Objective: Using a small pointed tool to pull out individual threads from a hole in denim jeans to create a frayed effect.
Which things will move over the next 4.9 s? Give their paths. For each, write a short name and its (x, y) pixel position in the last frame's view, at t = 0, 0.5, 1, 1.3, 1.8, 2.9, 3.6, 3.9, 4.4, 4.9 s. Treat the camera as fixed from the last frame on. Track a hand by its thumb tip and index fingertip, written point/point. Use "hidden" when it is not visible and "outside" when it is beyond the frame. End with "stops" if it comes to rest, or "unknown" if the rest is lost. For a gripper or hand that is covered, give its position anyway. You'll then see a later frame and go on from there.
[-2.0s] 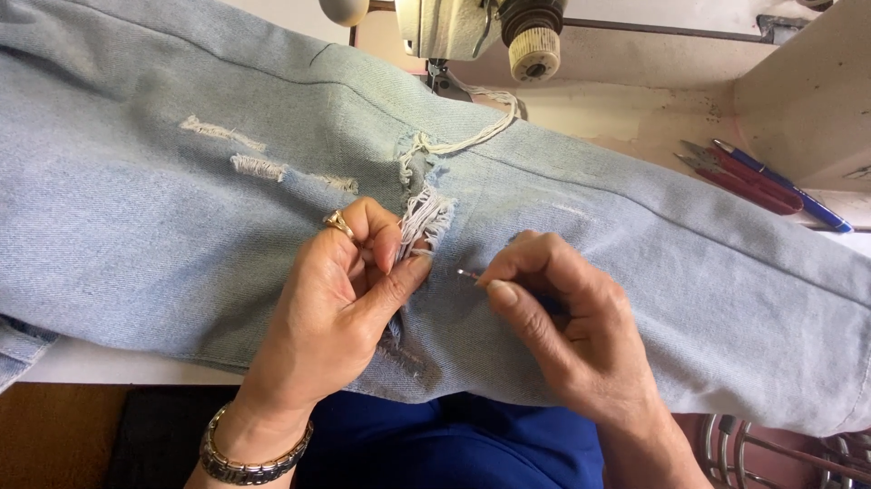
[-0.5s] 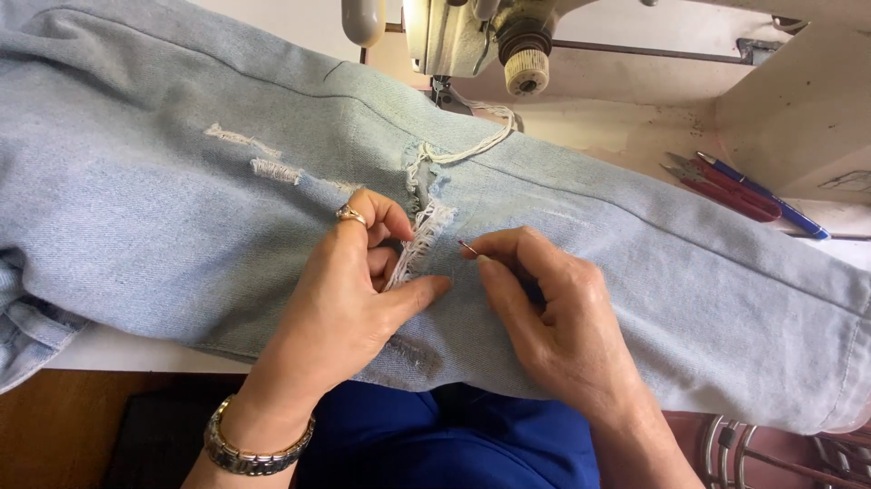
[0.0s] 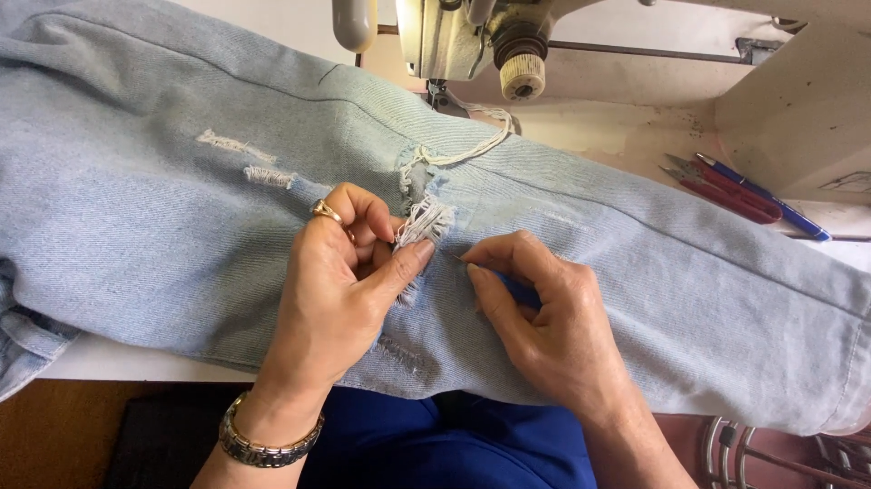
blue-handled pointed thread picker: (514, 287) (510, 285) (503, 279) (500, 277) (464, 265) (511, 292) (510, 293) (510, 294) (507, 292) (515, 269)
left hand: (429, 244)/(386, 239) (428, 246)/(381, 245) (429, 246)/(382, 242) (428, 248)/(381, 240) (451, 257)/(410, 259) (425, 255)/(381, 256) (423, 256)/(379, 257) (425, 257)/(384, 258) (429, 259)/(391, 263) (430, 260)/(388, 268)
right hand: (475, 273)/(468, 267) (474, 275)/(467, 268) (472, 277)/(464, 267) (469, 278)/(463, 270) (453, 270)/(460, 260) (474, 280)/(477, 289) (474, 278)/(477, 288) (474, 282)/(473, 289) (470, 283)/(471, 287) (503, 271)/(505, 274)

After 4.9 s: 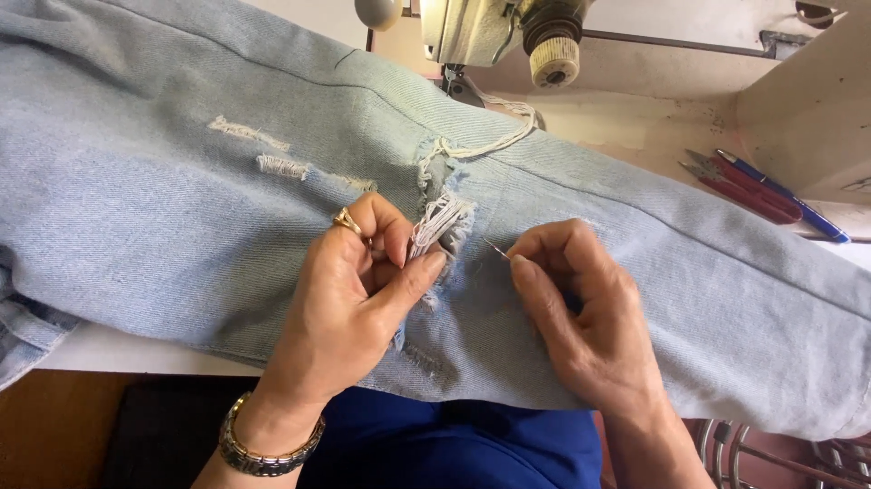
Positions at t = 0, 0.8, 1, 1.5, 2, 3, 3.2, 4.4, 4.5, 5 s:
blue-handled pointed thread picker: (528, 268) (547, 254) (592, 239) (514, 292) (522, 304) (521, 305) (519, 305) (543, 289) (528, 291) (673, 227)
right hand: (516, 269)/(517, 272) (509, 253)/(522, 268) (547, 241)/(560, 255) (489, 284)/(473, 291) (486, 290)/(484, 297) (484, 292)/(486, 302) (483, 293)/(485, 300) (496, 284)/(508, 256) (472, 289)/(485, 241) (607, 202)/(615, 224)

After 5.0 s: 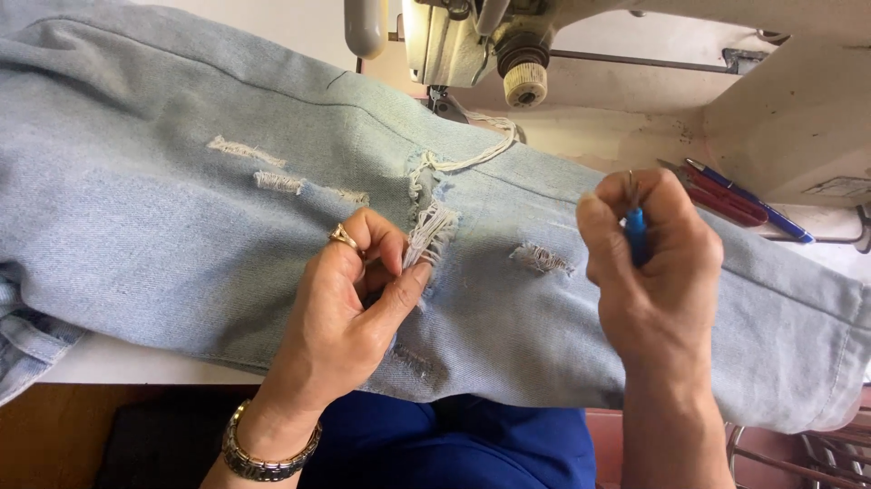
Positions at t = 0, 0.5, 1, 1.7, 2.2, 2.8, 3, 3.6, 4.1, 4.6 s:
blue-handled pointed thread picker: (636, 228) (610, 279) (562, 300) (563, 310) (543, 252) (530, 263) stops
light blue ripped jeans: (429, 247) (425, 252) (433, 246) (438, 246) (441, 244) (439, 229) stops
left hand: (426, 268)/(392, 276) (399, 274)/(395, 225) (467, 261)/(456, 217) (446, 232)/(441, 216) (451, 234)/(446, 213) (445, 228)/(427, 223) (445, 228)/(427, 223) (445, 229)/(424, 224) stops
right hand: (578, 208)/(585, 227) (572, 266)/(569, 270) (529, 293)/(524, 292) (528, 303)/(524, 305) (532, 241)/(497, 257) (492, 251)/(494, 258) stops

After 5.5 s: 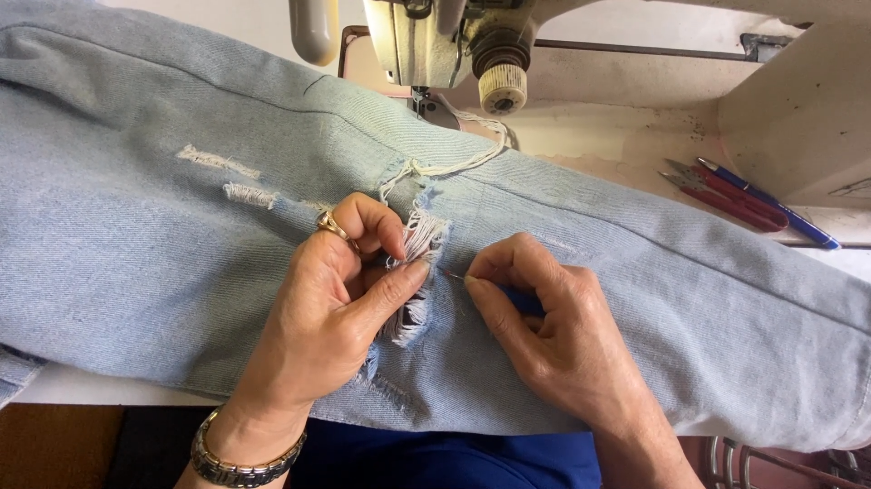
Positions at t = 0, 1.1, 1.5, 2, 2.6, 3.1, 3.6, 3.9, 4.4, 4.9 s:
blue-handled pointed thread picker: (513, 296) (484, 307) (522, 305) stops
left hand: (426, 267)/(396, 261) (431, 291)/(425, 277) (430, 267)/(399, 269) stops
right hand: (474, 286)/(477, 295) (466, 308)/(464, 302) (480, 295)/(482, 305) (477, 296)/(482, 306) (477, 295)/(479, 305) (473, 295)/(476, 305) (484, 303)/(484, 309) (477, 301)/(481, 311) stops

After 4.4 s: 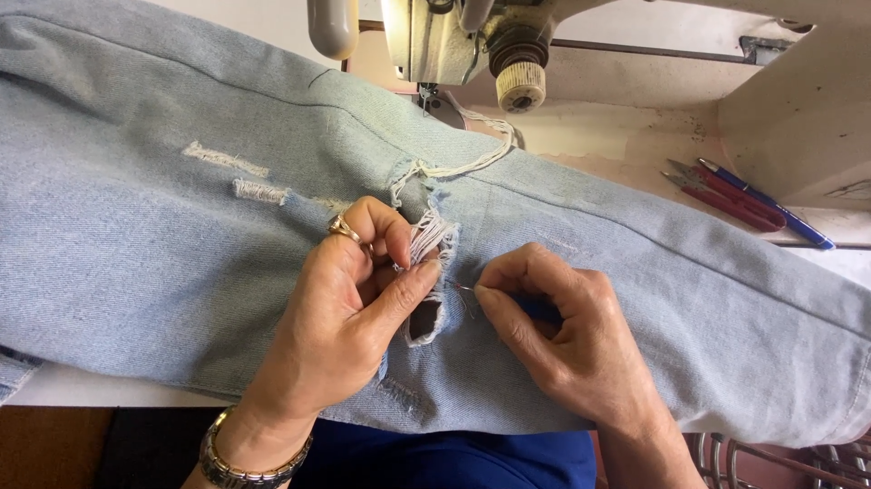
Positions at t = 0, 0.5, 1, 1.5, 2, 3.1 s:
blue-handled pointed thread picker: (527, 304) (525, 305) (523, 303) (521, 302) (535, 309) (559, 261)
left hand: (436, 264)/(401, 267) (436, 265)/(404, 268) (434, 266)/(403, 269) (435, 266)/(403, 270) (438, 268)/(406, 273) (427, 224)/(405, 222)
right hand: (481, 294)/(486, 305) (480, 295)/(482, 303) (481, 295)/(483, 304) (478, 292)/(481, 302) (499, 301)/(498, 306) (532, 249)/(520, 260)

